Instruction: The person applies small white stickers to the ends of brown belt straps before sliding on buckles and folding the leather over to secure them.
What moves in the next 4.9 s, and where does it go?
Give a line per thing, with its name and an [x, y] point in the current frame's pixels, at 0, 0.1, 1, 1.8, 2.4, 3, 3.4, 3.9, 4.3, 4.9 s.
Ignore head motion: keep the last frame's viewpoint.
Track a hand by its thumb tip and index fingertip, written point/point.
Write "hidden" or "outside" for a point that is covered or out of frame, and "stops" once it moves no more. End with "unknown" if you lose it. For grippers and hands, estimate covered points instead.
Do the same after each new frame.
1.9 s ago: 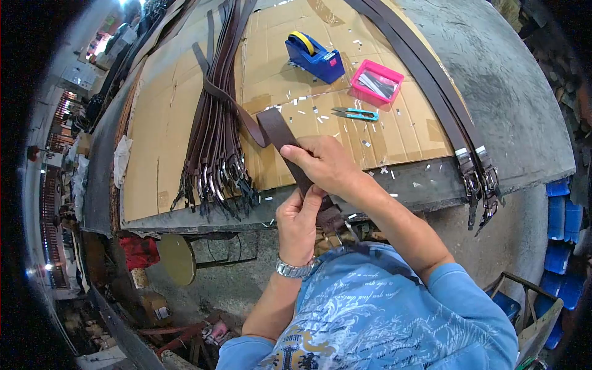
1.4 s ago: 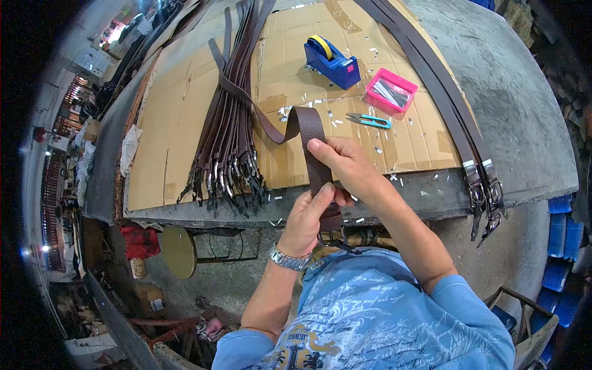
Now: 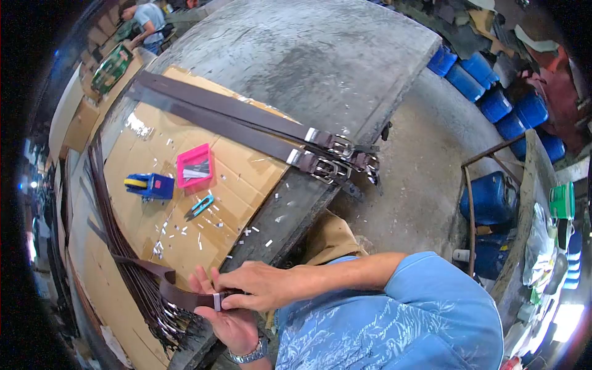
brown leather belt with buckle: [176, 294] [178, 289] [225, 276] [226, 128] [216, 119] [184, 116] stops
brown leather belt with buckle: hidden hidden hidden hidden hidden hidden [111, 285] [122, 287] [105, 283] [134, 277]
left hand: [192, 313]/[192, 275] [195, 304]/[192, 268] [43, 243]/[47, 229] [87, 74]/[73, 70] [165, 240]/[151, 236] [165, 241]/[151, 237] [123, 278]/[122, 273] [153, 329]/[152, 332] [141, 303]/[137, 292] [203, 289]/[187, 261]
right hand: [227, 306]/[222, 293] [233, 302]/[231, 292] [410, 247]/[407, 246] [340, 187]/[334, 178] [339, 155]/[325, 138] [293, 154]/[281, 127] unknown

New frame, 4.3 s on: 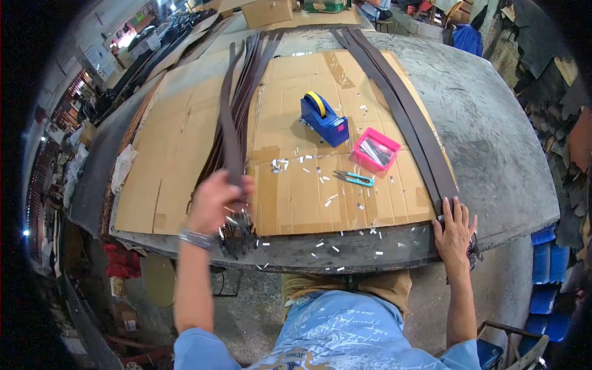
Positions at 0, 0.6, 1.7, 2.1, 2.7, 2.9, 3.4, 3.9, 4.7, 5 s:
brown leather belt with buckle: [230, 139] [266, 168] [271, 166] [268, 149] [262, 153] [261, 150] [266, 168] [273, 179] [275, 184] [278, 186]
small white sticker strip: hidden hidden hidden hidden hidden [372, 143] [348, 199] [323, 243] [336, 241] [322, 251]
left hand: [237, 188]/[241, 176] [313, 238]/[316, 205] [306, 222]/[311, 224] [308, 222]/[305, 233] [307, 225]/[305, 233] [307, 225]/[306, 232] [297, 229]/[308, 225] [329, 250]/[322, 238] [332, 262]/[321, 244] [327, 258]/[321, 244]
right hand: [437, 222]/[449, 199] [346, 258]/[349, 227] [331, 250]/[327, 243] [385, 178]/[384, 169] [376, 149]/[378, 144] [380, 145]/[381, 141] [360, 204]/[352, 196] [327, 245]/[328, 241] [341, 236]/[344, 232] [330, 243]/[333, 243]

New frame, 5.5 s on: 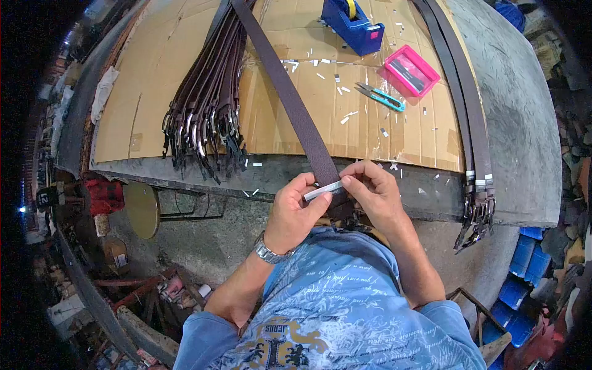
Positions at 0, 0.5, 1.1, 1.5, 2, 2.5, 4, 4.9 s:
brown leather belt with buckle: [287, 94] [289, 97] [291, 97] [295, 97] [295, 98] [292, 99] [291, 104] [294, 108]
small white sticker strip: [326, 191] [325, 193] [326, 196] [327, 199] [329, 200] [332, 199] [338, 195] [336, 195]
left hand: [328, 195]/[327, 184] [326, 196]/[328, 186] [330, 200]/[331, 191] [330, 203]/[331, 192] [332, 206]/[336, 196] [330, 205]/[334, 197] [330, 196]/[331, 195] [333, 196]/[335, 195]
right hand: [346, 180]/[344, 178] [345, 180]/[342, 182] [348, 184]/[344, 185] [349, 188]/[346, 187] [350, 190]/[349, 190] [344, 196]/[344, 190] [348, 198]/[351, 193] [341, 194]/[345, 201]

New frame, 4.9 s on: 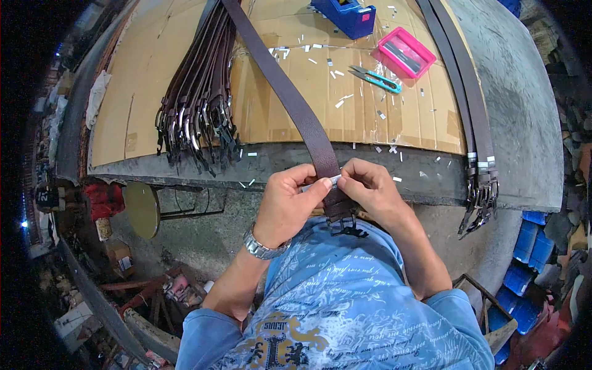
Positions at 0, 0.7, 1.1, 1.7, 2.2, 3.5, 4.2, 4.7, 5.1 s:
brown leather belt with buckle: [286, 92] [290, 84] [301, 63] [258, 109] [264, 106] [269, 110] [274, 109] [270, 113] [269, 114]
small white sticker strip: [334, 180] [342, 173] [361, 153] [351, 145] [351, 155] [344, 173] [354, 170] [348, 166] [345, 164]
left hand: [330, 181]/[333, 180] [337, 175]/[340, 175] [346, 162]/[347, 174] [340, 166]/[345, 172] [335, 172]/[338, 178] [340, 175]/[341, 186] [346, 179]/[348, 186] [341, 175]/[345, 177] [338, 171]/[343, 168]
right hand: [339, 179]/[343, 186] [346, 178]/[349, 184] [370, 171]/[377, 168] [363, 197]/[358, 173] [362, 178]/[360, 164] [362, 167]/[369, 168] [362, 188]/[366, 181] [357, 191]/[355, 169] [363, 178]/[363, 159]

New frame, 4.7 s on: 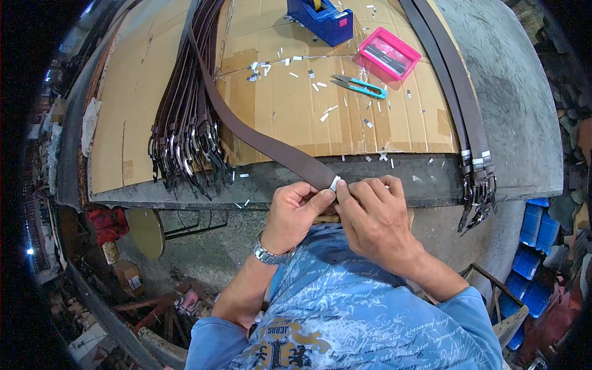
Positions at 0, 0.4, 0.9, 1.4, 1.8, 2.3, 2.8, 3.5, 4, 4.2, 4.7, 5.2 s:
brown leather belt with buckle: [253, 139] [252, 139] [250, 128] [210, 111] [211, 109] [222, 116] [225, 122] [222, 129] [205, 125] [197, 125] [196, 101] [205, 96]
small white sticker strip: [336, 183] [332, 182] [335, 194] [301, 155] [299, 155] [310, 159] [313, 167] [311, 175] [278, 170] [273, 190] [248, 200] [261, 183]
piece of clear tape: hidden hidden hidden hidden hidden hidden hidden hidden hidden hidden [329, 5] [358, 17]
left hand: [329, 193]/[334, 193] [326, 190]/[331, 185] [316, 187]/[312, 169] [297, 151]/[295, 153] [288, 154]/[293, 152] [309, 158]/[308, 161] [311, 167]/[311, 169] [306, 176]/[308, 172] [270, 169]/[276, 169] [271, 194]/[263, 189] [242, 201]/[246, 198] [254, 185]/[261, 183]
right hand: [346, 207]/[342, 187] [351, 194]/[350, 176] [347, 192]/[347, 188] [358, 187]/[364, 171] [313, 160]/[307, 156] [324, 155]/[327, 163] [326, 164]/[330, 169] [325, 177]/[335, 174] [334, 95]/[332, 89] [349, 17]/[350, 14] [332, 6]/[334, 8] [345, 19]/[356, 12]

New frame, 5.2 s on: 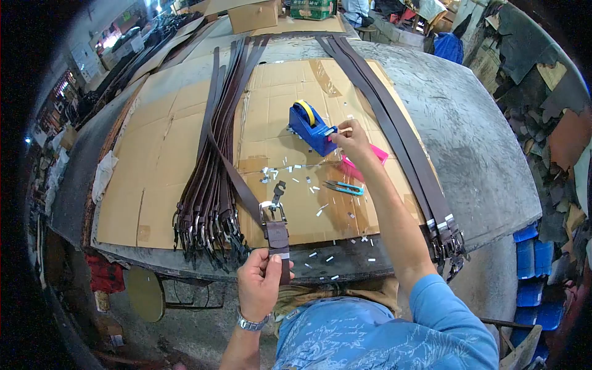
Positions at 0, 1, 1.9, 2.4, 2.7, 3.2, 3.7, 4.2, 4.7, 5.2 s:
brown leather belt with buckle: [243, 192] [260, 202] [271, 205] [273, 203] [274, 202] [275, 199] [275, 205] [276, 207] stops
small white sticker strip: [280, 255] [308, 250] [319, 252] [324, 251] [325, 247] [324, 246] [327, 253] [328, 254] [331, 254] [334, 255]
piece of clear tape: [340, 131] [322, 243] [342, 247] [327, 250] hidden hidden hidden hidden hidden hidden
left hand: [276, 255]/[280, 255] [303, 250]/[307, 250] [315, 254]/[318, 253] [320, 250]/[322, 249] [325, 249]/[326, 248] [321, 248]/[321, 249] [322, 255]/[320, 256] [326, 256]/[324, 257] [330, 257]/[328, 256] [335, 259]/[330, 257]
right hand: [332, 135]/[339, 127] [327, 245]/[327, 240] [345, 249]/[349, 240] [331, 253]/[330, 248] [330, 248]/[333, 247] [330, 248]/[334, 246] [341, 253]/[349, 239] [341, 253]/[348, 235] stops

